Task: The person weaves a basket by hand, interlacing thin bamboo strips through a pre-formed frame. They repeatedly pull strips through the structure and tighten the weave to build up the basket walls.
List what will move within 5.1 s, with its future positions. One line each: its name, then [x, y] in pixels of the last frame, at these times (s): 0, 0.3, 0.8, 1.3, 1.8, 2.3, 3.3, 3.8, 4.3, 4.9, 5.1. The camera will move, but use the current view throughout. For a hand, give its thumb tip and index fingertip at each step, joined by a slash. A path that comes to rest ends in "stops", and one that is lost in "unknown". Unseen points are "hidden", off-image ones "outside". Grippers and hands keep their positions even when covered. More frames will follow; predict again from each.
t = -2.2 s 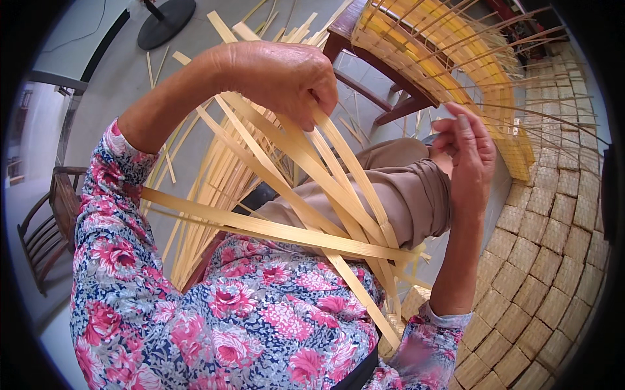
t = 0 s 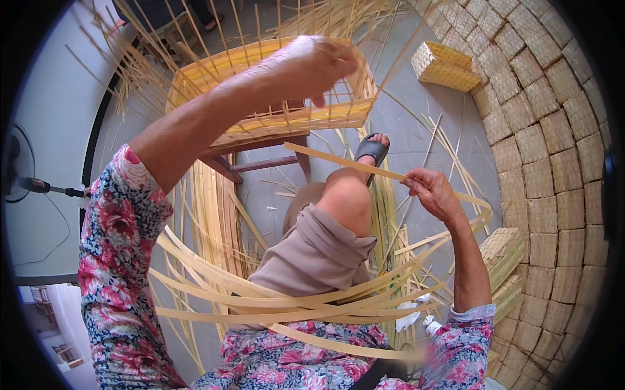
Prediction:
partly woven bamboo basket: [269, 88] [247, 85] [242, 87] [212, 75] [207, 83] [233, 75] [261, 91] [240, 84] [243, 85] [266, 108] [270, 110]
long flat bamboo strip: [391, 175] [374, 168] [376, 166] [445, 114] [361, 65] [341, 83] [299, 101] [292, 98] [354, 143] [358, 124] [356, 120]
left hand: [358, 73]/[348, 62] [267, 66]/[278, 70] [360, 64]/[360, 49] [298, 67]/[301, 65] [302, 76]/[305, 67] [211, 57]/[209, 45] [206, 89]/[210, 88] [218, 110]/[215, 101] [263, 119]/[262, 113] [253, 163]/[262, 157] [253, 161]/[260, 154]
right hand: [408, 182]/[406, 182] [393, 172]/[389, 167] [399, 172]/[393, 166] [469, 150]/[461, 139] [378, 71]/[372, 70] [358, 92]/[350, 87] [321, 100]/[316, 102] [299, 98]/[301, 102] [274, 127]/[279, 123] [268, 156]/[302, 141] [266, 155]/[300, 138]

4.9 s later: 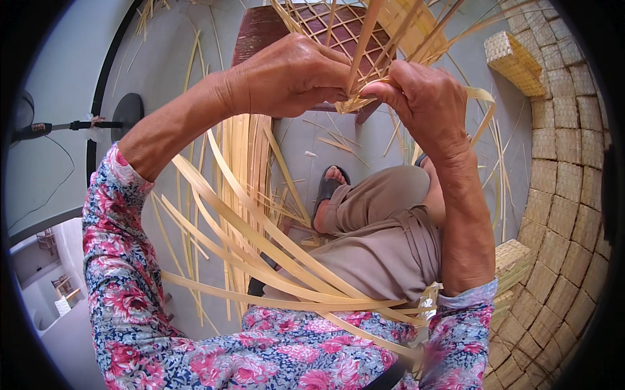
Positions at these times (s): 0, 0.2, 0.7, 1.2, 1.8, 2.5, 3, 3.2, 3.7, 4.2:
partly woven bamboo basket: [361, 39] [367, 43] outside outside outside outside outside outside outside outside
long flat bamboo strip: [478, 95] [481, 89] [474, 54] [470, 64] [447, 136] [468, 131] [477, 121] [492, 84] [486, 38] [477, 65]
left hand: [337, 96]/[351, 92] [338, 94]/[350, 88] [332, 41]/[328, 39] [344, 45]/[339, 40] [341, 43]/[332, 38] [344, 41]/[339, 38] [349, 39]/[344, 37] [349, 36]/[347, 36] [345, 36]/[342, 39] [343, 30]/[335, 33]
right hand: [361, 92]/[401, 89] [360, 91]/[402, 84] [394, 42]/[398, 32] [451, 34]/[434, 32] [422, 16]/[411, 22] [488, 31]/[466, 16] [491, 26]/[478, 18] [506, 48]/[489, 36] [490, 63]/[485, 56] [502, 67]/[484, 52]

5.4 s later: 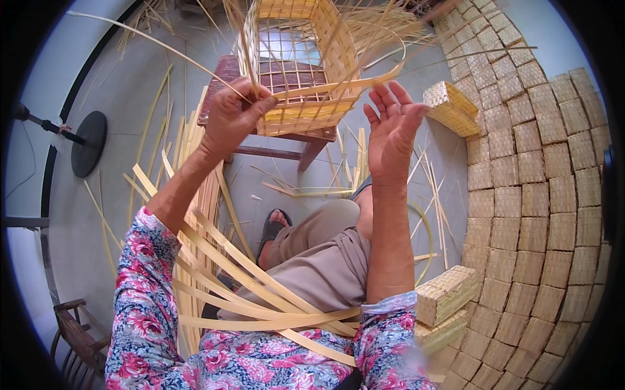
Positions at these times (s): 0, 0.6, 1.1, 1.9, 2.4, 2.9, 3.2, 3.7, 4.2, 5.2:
partly woven bamboo basket: [296, 60] [289, 76] [286, 78] [285, 77] [282, 84] [285, 82] [290, 81] [310, 77] [295, 89] [306, 83]
long flat bamboo strip: [366, 82] [361, 97] [358, 96] [351, 116] [345, 119] [345, 119] [348, 118] [363, 118] [334, 133] [381, 168]
left hand: [274, 100]/[268, 101] [243, 108]/[240, 108] [238, 106]/[235, 105] [238, 107]/[235, 106] [235, 110]/[233, 110] [241, 100]/[231, 68] [241, 94]/[232, 72] [251, 79]/[253, 69] [219, 99]/[218, 89] [297, 133]/[300, 128]
right hand: [420, 102]/[394, 85] [378, 98]/[376, 97] [378, 100]/[374, 97] [347, 115]/[344, 115] [338, 116]/[337, 117] [340, 117]/[337, 115] [342, 116]/[339, 113] [351, 115]/[348, 113] [314, 129]/[307, 125] [311, 137]/[317, 137]

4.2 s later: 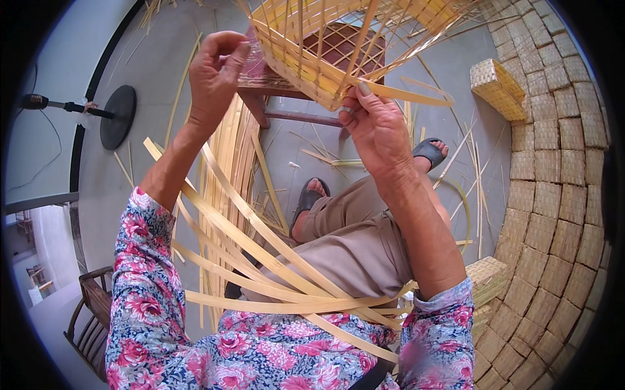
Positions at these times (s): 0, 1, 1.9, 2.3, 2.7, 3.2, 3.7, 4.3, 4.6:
partly woven bamboo basket: [342, 39] [355, 32] [352, 57] [358, 37] [366, 34] [362, 27] [367, 32] [366, 37] [368, 38]
long flat bamboo strip: [389, 93] [442, 138] [445, 114] [448, 99] [414, 69] [432, 123] [412, 176] [417, 173] [433, 177]
left hand: [251, 51]/[249, 40] [345, 89]/[348, 84] [328, 116]/[330, 110] [336, 86]/[332, 77] [327, 77]/[325, 72] [333, 80]/[325, 74] [336, 79]/[325, 69] [330, 78]/[321, 74] [332, 81]/[323, 76]
right hand: [366, 86]/[357, 81] [362, 95]/[369, 94] [340, 115]/[366, 112] [374, 86]/[381, 80] [395, 85]/[390, 73] [423, 72]/[403, 67] [397, 71]/[381, 77] [430, 69]/[420, 67] [459, 82]/[437, 77]

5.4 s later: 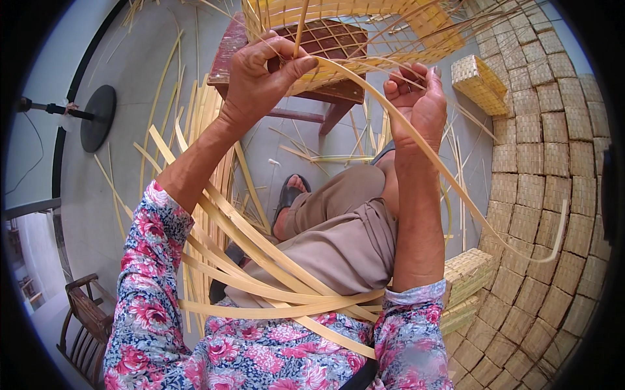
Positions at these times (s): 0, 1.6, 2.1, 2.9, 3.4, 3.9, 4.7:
partly woven bamboo basket: [352, 31] [354, 35] [356, 38] [352, 42] [352, 46] [352, 50] [358, 18]
long flat bamboo strip: [425, 146] [395, 49] [396, 51] [396, 50] [394, 50] [394, 50] [425, 49]
right hand: [436, 71]/[414, 66] [436, 63]/[412, 59] [435, 61]/[410, 59] [427, 56]/[408, 55] [424, 56]/[407, 54] [422, 56]/[406, 53] [408, 47]/[390, 50]

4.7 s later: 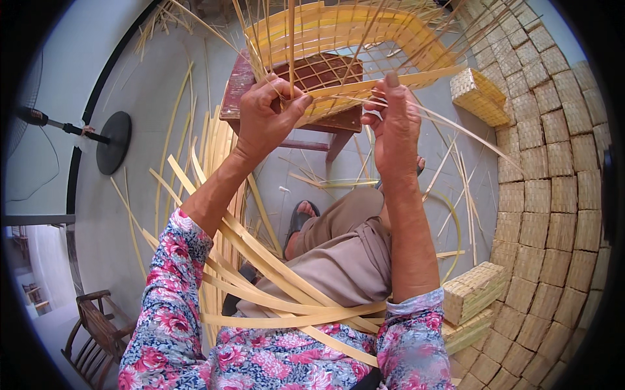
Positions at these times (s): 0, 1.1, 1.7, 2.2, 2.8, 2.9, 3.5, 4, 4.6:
partly woven bamboo basket: [347, 57] [338, 69] [338, 62] [353, 58] [351, 60] [351, 61] [352, 69] [291, 76] [299, 72]
long flat bamboo strip: [410, 78] [407, 111] [419, 118] [445, 144] [412, 215] [421, 180] [438, 118] [401, 108] [420, 137]
left hand: [306, 97]/[298, 99] [249, 123]/[247, 114] [343, 113]/[361, 96] [366, 108]/[359, 100] [361, 104]/[356, 93] [362, 100]/[355, 90] [344, 89]/[350, 83] [272, 113]/[278, 98] [342, 103]/[339, 96]
right hand: [392, 80]/[378, 84] [391, 97]/[386, 96] [386, 106]/[386, 103] [412, 109]/[400, 95] [388, 93]/[379, 91] [402, 96]/[390, 91] [402, 97]/[389, 101] [379, 101]/[371, 106] [404, 111]/[398, 110]

